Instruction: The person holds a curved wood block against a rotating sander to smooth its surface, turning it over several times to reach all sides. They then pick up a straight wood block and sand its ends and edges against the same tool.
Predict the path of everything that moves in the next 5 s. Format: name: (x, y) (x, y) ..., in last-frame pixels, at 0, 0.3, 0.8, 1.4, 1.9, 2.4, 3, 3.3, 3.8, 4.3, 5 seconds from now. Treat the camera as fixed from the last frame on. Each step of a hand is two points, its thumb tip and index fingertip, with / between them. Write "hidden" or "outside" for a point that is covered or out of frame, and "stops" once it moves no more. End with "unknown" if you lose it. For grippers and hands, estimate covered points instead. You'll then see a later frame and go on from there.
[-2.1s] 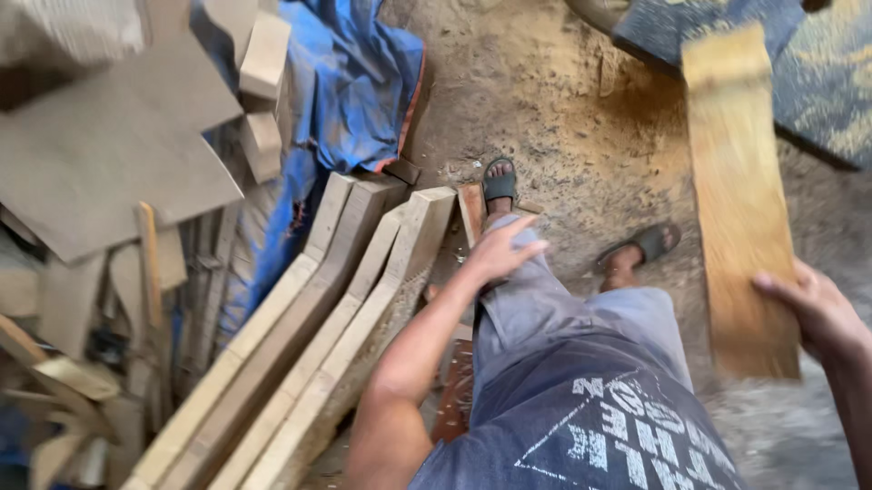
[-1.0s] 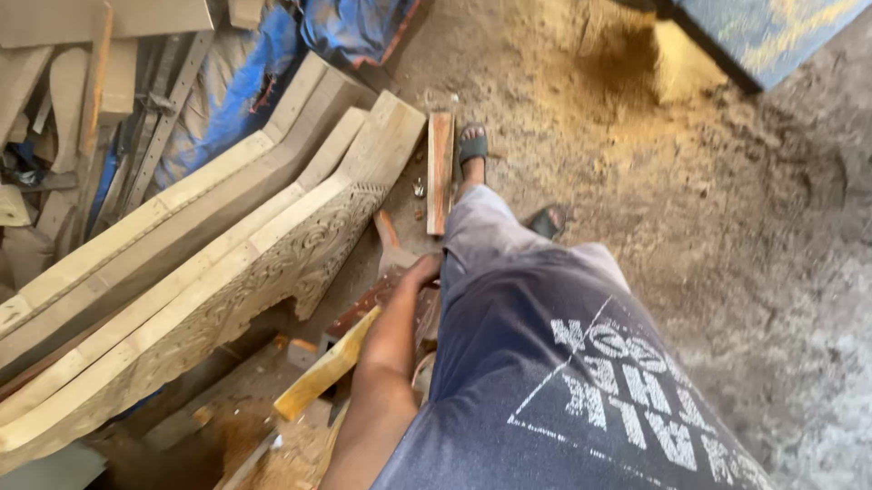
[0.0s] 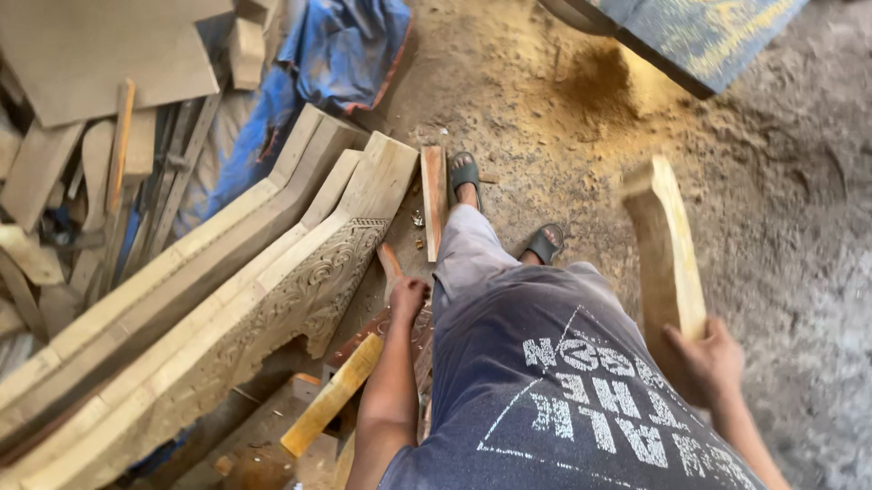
curved wood block: (668, 272) (708, 201) (739, 147) (765, 92) (764, 85) (760, 90) (760, 93) (761, 93) (758, 94) (752, 97) (761, 88)
left hand: (431, 279)/(431, 283) (462, 187)/(465, 187) (718, 108)/(684, 111) (755, 50)/(708, 54) (760, 52)/(706, 60) (754, 53)/(707, 58) (752, 51)/(694, 58) (752, 53)/(700, 64) (745, 56)/(703, 70) (742, 59)/(696, 76) (753, 51)/(715, 63)
right hand: (669, 331)/(699, 331) (698, 288)/(743, 280) (725, 230)/(775, 210) (790, 171)/(830, 146) (796, 175)/(842, 145) (791, 176)/(835, 148) (788, 175)/(831, 149) (786, 175)/(825, 149) (781, 175)/(820, 148) (777, 178)/(816, 150) (782, 167)/(821, 139)

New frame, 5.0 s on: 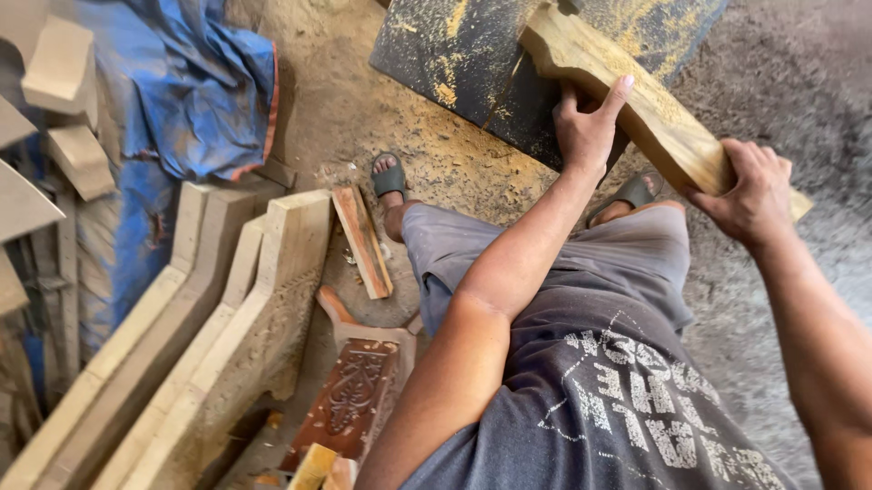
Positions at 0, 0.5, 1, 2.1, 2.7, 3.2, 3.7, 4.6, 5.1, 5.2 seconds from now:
curved wood block: (647, 109) (652, 92) (651, 91) (652, 93) (653, 96) (652, 94) stops
left hand: (628, 82)/(593, 79) (643, 68)/(599, 64) (642, 68)/(604, 66) (645, 69)/(605, 67) (649, 71)/(601, 64) (650, 71)/(602, 65) (651, 70)/(598, 60) (652, 69)/(605, 62) (649, 65)/(614, 64) (648, 64)/(614, 64)

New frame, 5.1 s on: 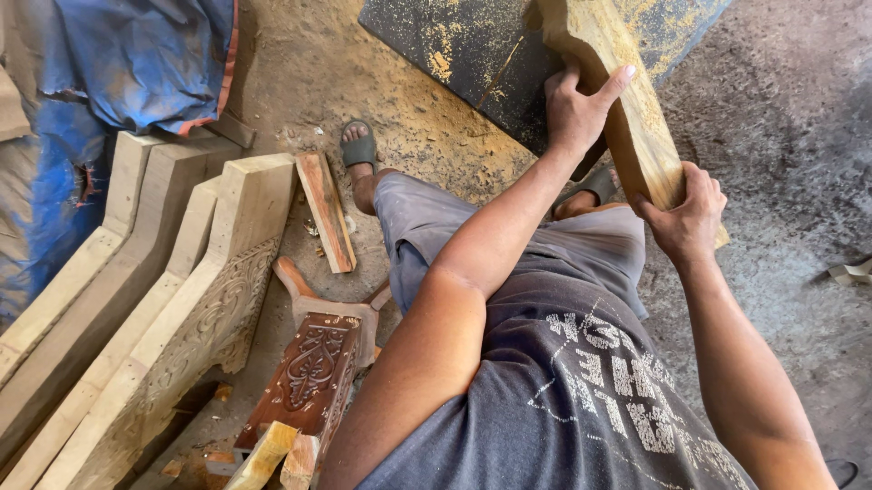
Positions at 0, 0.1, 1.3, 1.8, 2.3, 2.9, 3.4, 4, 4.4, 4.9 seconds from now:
curved wood block: (628, 102) (629, 102) (629, 86) (695, 36) (614, 274) (561, 319) (535, 218) (507, 261) (564, 316) (565, 136)
right hand: (636, 203)/(678, 173) (636, 201)/(678, 171) (616, 202)/(662, 171) (670, 111)/(718, 89) (586, 350)/(624, 342) (623, 467)/(658, 463) (463, 429)/(473, 408) (486, 280)/(498, 244) (526, 342)/(521, 247) (605, 215)/(636, 196)

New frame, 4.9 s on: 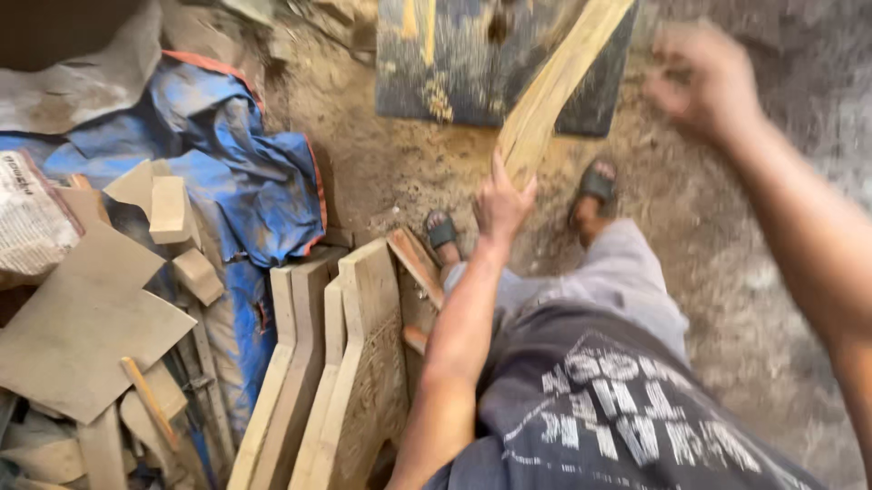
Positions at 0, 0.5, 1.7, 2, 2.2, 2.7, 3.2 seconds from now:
curved wood block: (572, 57) (565, 18) (519, 53) (516, 55) (516, 57) (516, 58) (512, 50)
left hand: (536, 184)/(496, 153) (569, 181)/(517, 142) (551, 149)/(493, 119) (553, 149)/(494, 120) (553, 148)/(492, 118) (554, 143)/(493, 111) (553, 139)/(492, 108)
right hand: (639, 81)/(652, 46) (550, 107)/(566, 54) (526, 82)/(527, 32) (525, 80)/(527, 31) (525, 79)/(530, 32) (525, 72)/(528, 22) (519, 64)/(518, 10)

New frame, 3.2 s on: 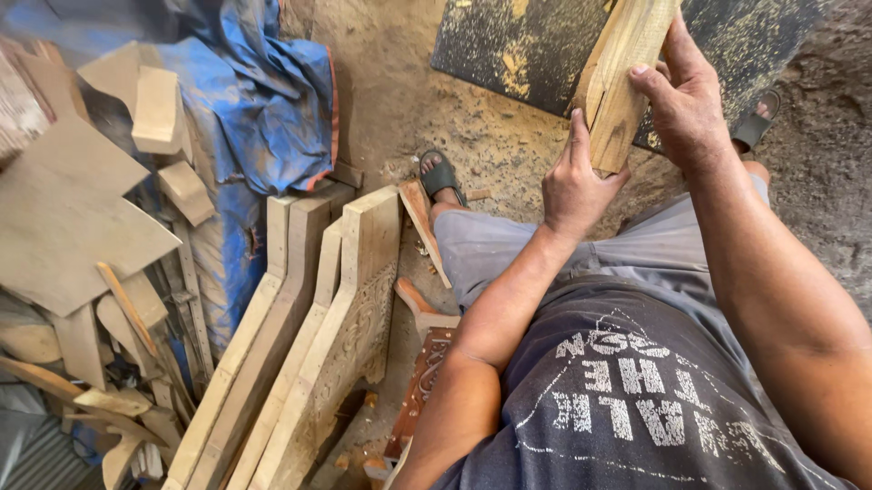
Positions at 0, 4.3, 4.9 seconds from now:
curved wood block: (629, 48) outside outside
left hand: (628, 170)/(573, 111) (650, 104)/(601, 89) (654, 97)/(606, 83)

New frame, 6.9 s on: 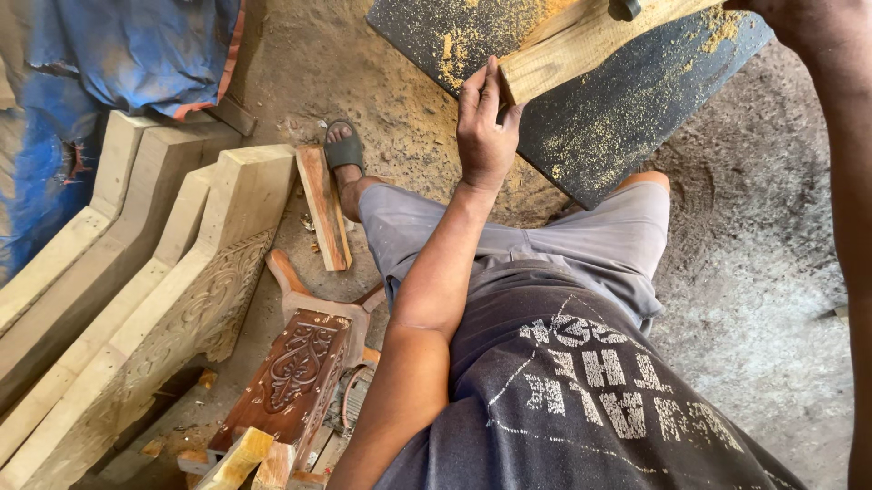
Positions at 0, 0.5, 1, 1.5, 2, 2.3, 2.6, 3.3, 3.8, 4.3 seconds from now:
left hand: (526, 100)/(495, 59) (525, 97)/(496, 54) (527, 97)/(496, 52) (528, 88)/(497, 43) (529, 81)/(496, 37) (527, 80)/(495, 35) (527, 71)/(496, 25) (530, 69)/(503, 19) (530, 63)/(503, 13) (531, 55)/(509, 7)
right hand: (707, 23)/outside (710, 28)/(733, 1) (713, 26)/outside (714, 27)/(739, 2) (716, 33)/(741, 8) (716, 32)/(741, 9) (715, 38)/(743, 14) (720, 48)/(748, 27) (723, 51)/(751, 32) (727, 51)/(760, 31)

